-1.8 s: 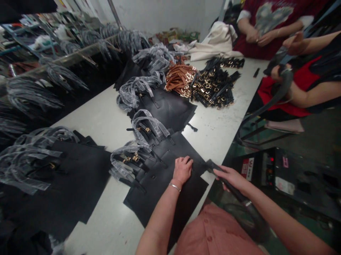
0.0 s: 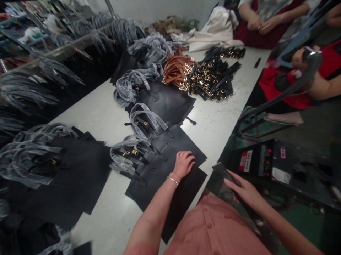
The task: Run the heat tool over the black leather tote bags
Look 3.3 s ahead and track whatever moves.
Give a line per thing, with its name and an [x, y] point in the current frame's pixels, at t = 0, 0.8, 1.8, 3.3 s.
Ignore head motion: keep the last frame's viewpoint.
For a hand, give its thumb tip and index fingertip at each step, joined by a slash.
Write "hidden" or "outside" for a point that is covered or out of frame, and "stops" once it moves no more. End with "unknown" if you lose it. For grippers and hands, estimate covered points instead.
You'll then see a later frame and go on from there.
black heat tool with hose: hidden [223, 178] [205, 166] [173, 150]
left hand: [195, 163]/[196, 160] [206, 173]/[204, 176] [196, 177]/[196, 168] [180, 183]/[178, 172]

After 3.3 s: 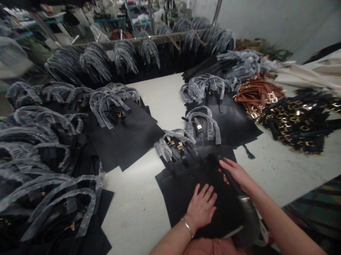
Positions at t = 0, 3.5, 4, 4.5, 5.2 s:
black heat tool with hose: [226, 171] [181, 200] [170, 186] [169, 192] [169, 190]
left hand: [217, 209]/[218, 195] [219, 197]/[221, 185] [207, 202]/[209, 195] [158, 179]/[159, 178] [157, 175]/[155, 178]
right hand: [218, 162]/[217, 159] [180, 205]/[181, 191] [168, 190]/[171, 178] [165, 195]/[167, 184] [166, 192]/[169, 183]

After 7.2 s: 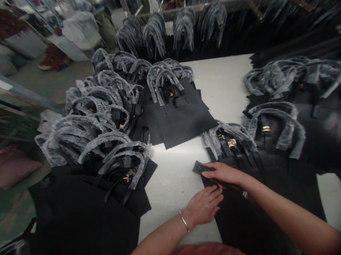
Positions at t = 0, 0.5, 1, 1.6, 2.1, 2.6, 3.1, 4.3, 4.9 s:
black heat tool with hose: [207, 172] [210, 165] [212, 177] [261, 204] [282, 233] [313, 249] [287, 227] [282, 228] outside
black leather tote bag: [261, 203] [261, 203] [261, 203] [261, 203] [261, 203] [273, 224] [268, 219] [268, 218] [257, 206]
left hand: [221, 210]/[224, 197] [220, 209]/[224, 197] [221, 209]/[225, 198] [228, 168]/[235, 164] [245, 168]/[250, 168] [259, 196]/[251, 195] [247, 193]/[249, 203] [258, 212]/[257, 199] [261, 175]/[255, 167]
right hand: [205, 174]/[203, 166] [207, 167]/[206, 159] [207, 177]/[206, 169] [263, 223]/[254, 205] outside/[285, 227] outside/[292, 221] [299, 249]/[273, 212] [295, 245]/[274, 213] outside

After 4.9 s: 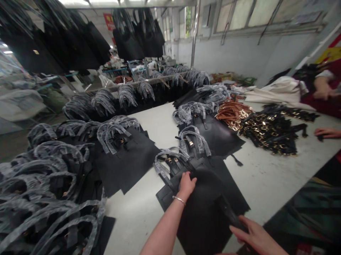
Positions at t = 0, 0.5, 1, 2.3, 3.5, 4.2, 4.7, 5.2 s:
black heat tool with hose: [233, 218] [262, 221] [296, 225] [215, 190] hidden [203, 199] [199, 213] [189, 195]
black leather tote bag: [200, 205] [224, 193] [208, 211] [197, 209] stops
left hand: [195, 178]/[191, 174] [195, 170]/[195, 179] [179, 176]/[174, 176] [202, 212]/[199, 197] [205, 226]/[204, 216] [205, 225]/[206, 218] [207, 232]/[209, 230] [206, 234]/[211, 229]

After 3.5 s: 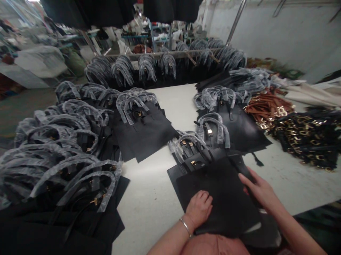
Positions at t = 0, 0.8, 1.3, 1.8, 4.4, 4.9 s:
black heat tool with hose: hidden [216, 185] [210, 196] [205, 178] hidden hidden
black leather tote bag: [216, 195] [216, 195] [216, 195] [216, 195] [148, 131] [147, 142]
left hand: [212, 207]/[212, 199] [212, 206]/[213, 201] [213, 212]/[214, 211] [211, 213]/[216, 211] [141, 109]/[133, 97] [206, 177]/[201, 164]

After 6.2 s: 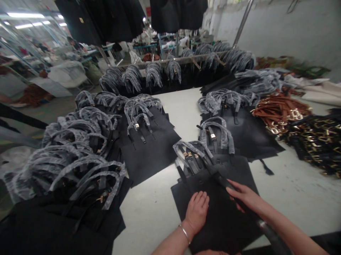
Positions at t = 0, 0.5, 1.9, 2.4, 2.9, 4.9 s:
black heat tool with hose: [227, 186] [206, 188] [228, 206] [230, 209] [232, 212] hidden
black leather tote bag: [218, 209] [218, 209] [218, 209] [214, 179] [218, 194] hidden
left hand: [207, 205]/[210, 197] [209, 211]/[212, 203] [188, 161]/[192, 160] [189, 159]/[192, 160] [198, 180]/[191, 181] unknown
right hand: [225, 186]/[224, 179] [205, 191]/[204, 182] [224, 209]/[226, 197] unknown

